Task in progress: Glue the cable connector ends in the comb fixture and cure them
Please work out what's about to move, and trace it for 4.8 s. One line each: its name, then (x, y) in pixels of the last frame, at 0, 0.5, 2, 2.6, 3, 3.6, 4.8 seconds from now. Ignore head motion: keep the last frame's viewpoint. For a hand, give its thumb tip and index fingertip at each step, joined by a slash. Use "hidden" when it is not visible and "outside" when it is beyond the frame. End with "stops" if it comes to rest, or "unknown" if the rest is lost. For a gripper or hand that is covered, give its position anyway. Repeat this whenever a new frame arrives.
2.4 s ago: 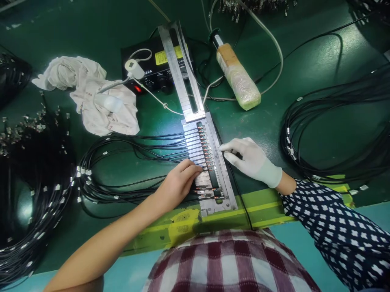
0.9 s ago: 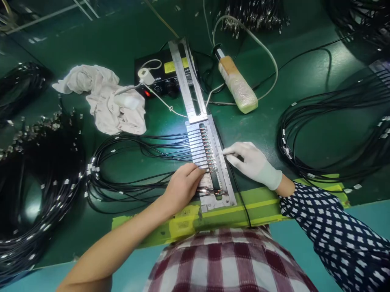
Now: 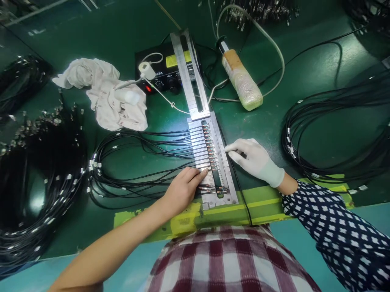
left hand: (197, 180)/(208, 170) (191, 188)/(195, 188) (191, 192)/(194, 186) (203, 183)/(211, 178) (202, 185)/(212, 179) (194, 195)/(199, 191) (197, 192)/(209, 183)
right hand: (231, 152)/(224, 152) (232, 154)/(225, 154) (232, 155)/(225, 156) (231, 154)/(226, 155) (231, 154)/(226, 155) (229, 163)/(225, 163) (228, 161)/(224, 162)

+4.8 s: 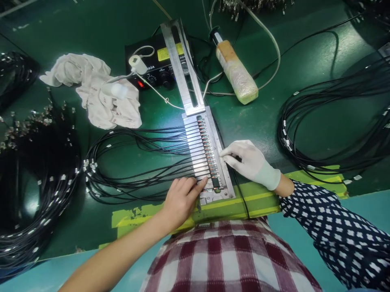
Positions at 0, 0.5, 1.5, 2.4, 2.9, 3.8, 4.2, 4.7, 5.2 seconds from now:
glue dispenser syringe: (217, 38) (217, 38) (217, 38) (217, 38) (217, 38) (222, 3) hidden (362, 123) outside
tape-wrapped cardboard sleeve: (237, 73) (237, 73) (237, 73) (237, 73) (237, 73) (244, 75) (260, 171) (241, 181) (238, 79)
left hand: (194, 188)/(206, 179) (192, 196)/(195, 196) (197, 192)/(207, 182) (189, 203)/(202, 190) (190, 198)/(204, 186) (197, 178)/(209, 174) (243, 220)/(245, 171) (222, 211)/(235, 187) (228, 77)/(225, 82)
right hand: (224, 156)/(220, 157) (227, 162)/(222, 164) (226, 161)/(221, 162) (227, 161)/(221, 162) (226, 160)/(221, 162) (232, 65)/(238, 50) unknown

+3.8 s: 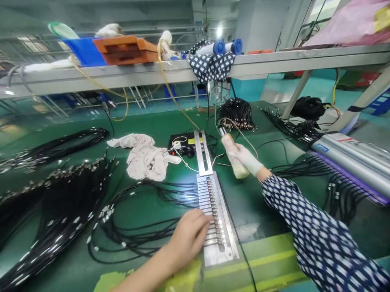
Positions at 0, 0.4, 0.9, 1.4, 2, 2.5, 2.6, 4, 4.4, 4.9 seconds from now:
glue dispenser syringe: (223, 132) (290, 182) (284, 185) (300, 182) (243, 176) (234, 180) (234, 180) (232, 176) stops
tape-wrapped cardboard sleeve: (235, 157) (252, 220) (240, 232) (231, 157) stops
left hand: (206, 223)/(215, 220) (242, 255)/(241, 215) (227, 241)/(235, 233) (226, 158)/(224, 159) (198, 181)/(197, 181) stops
right hand: (228, 153)/(231, 146) (288, 198)/(264, 171) (292, 173)/(265, 174) (305, 176)/(274, 170) (221, 177)/(222, 176) (218, 186)/(217, 180) (218, 186)/(217, 180) (218, 183)/(216, 178) stops

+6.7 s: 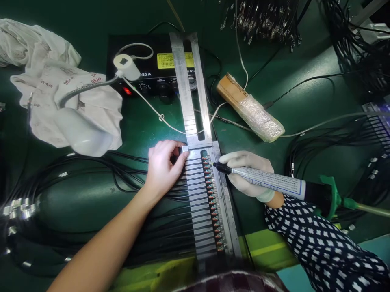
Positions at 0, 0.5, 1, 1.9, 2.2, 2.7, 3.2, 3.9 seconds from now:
glue dispenser syringe: (277, 182) (279, 183) (279, 182) (287, 197) (279, 191) (279, 191) (280, 191) (285, 201)
right hand: (227, 174)/(227, 169) (227, 174)/(228, 170) (228, 174)/(228, 169) (232, 183)/(232, 177) (228, 180)/(228, 174) (228, 181)/(229, 175) (229, 180)/(229, 175) (230, 188)/(230, 181)

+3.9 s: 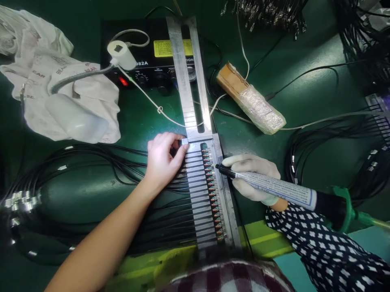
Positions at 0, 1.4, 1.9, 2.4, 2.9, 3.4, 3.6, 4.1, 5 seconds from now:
glue dispenser syringe: (286, 191) (284, 186) (282, 185) (296, 198) (286, 198) (287, 200) (287, 199) (285, 196) (288, 208)
right hand: (231, 179)/(231, 172) (231, 177)/(229, 172) (228, 175)/(228, 169) (235, 182)/(234, 173) (231, 184)/(228, 176) (231, 186)/(228, 179) (231, 185)/(229, 178) (230, 183)/(227, 177) (231, 191)/(229, 183)

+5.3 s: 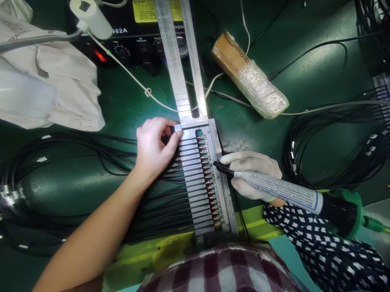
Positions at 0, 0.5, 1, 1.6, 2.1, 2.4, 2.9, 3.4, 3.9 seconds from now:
glue dispenser syringe: (291, 193) (294, 194) (294, 192) (295, 199) (297, 200) (294, 198) (298, 210) stops
right hand: (230, 178)/(229, 170) (232, 178)/(230, 173) (233, 178)/(231, 169) (232, 184)/(231, 177) (234, 184)/(233, 178) (233, 182)/(231, 176) (235, 191)/(233, 184) stops

